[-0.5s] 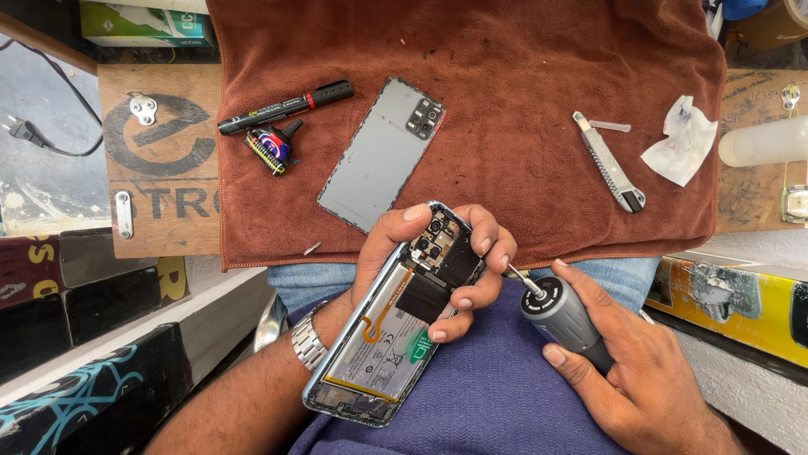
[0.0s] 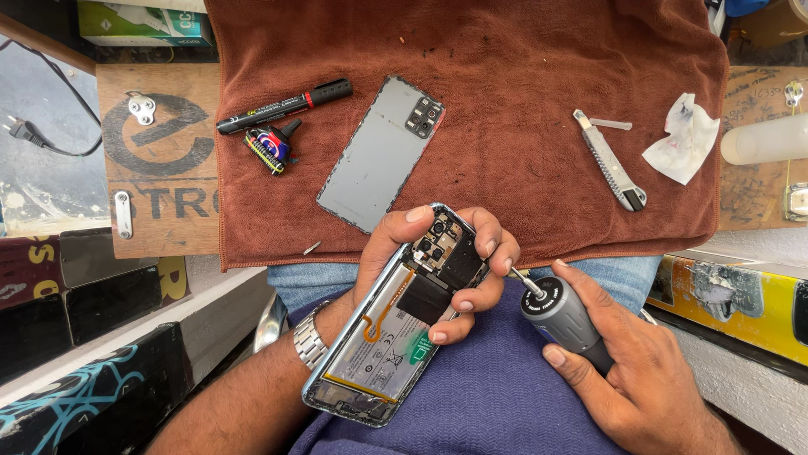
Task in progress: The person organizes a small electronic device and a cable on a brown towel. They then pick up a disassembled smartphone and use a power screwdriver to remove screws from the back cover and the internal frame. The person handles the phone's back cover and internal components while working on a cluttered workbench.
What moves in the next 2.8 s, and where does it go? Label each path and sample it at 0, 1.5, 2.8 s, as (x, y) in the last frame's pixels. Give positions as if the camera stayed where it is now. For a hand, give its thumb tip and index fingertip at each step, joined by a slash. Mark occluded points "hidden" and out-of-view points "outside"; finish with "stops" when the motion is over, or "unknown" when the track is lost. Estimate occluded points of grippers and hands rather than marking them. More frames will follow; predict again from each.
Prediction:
disassembled smartphone: (398, 313) (403, 339) (390, 324)
gray power screwdriver: (564, 321) (613, 318) (569, 331)
left hand: (420, 207)/(473, 257) (467, 267)/(504, 225) (413, 224)/(475, 274)
right hand: (553, 352)/(567, 264) (588, 350)/(615, 265) (555, 365)/(570, 273)

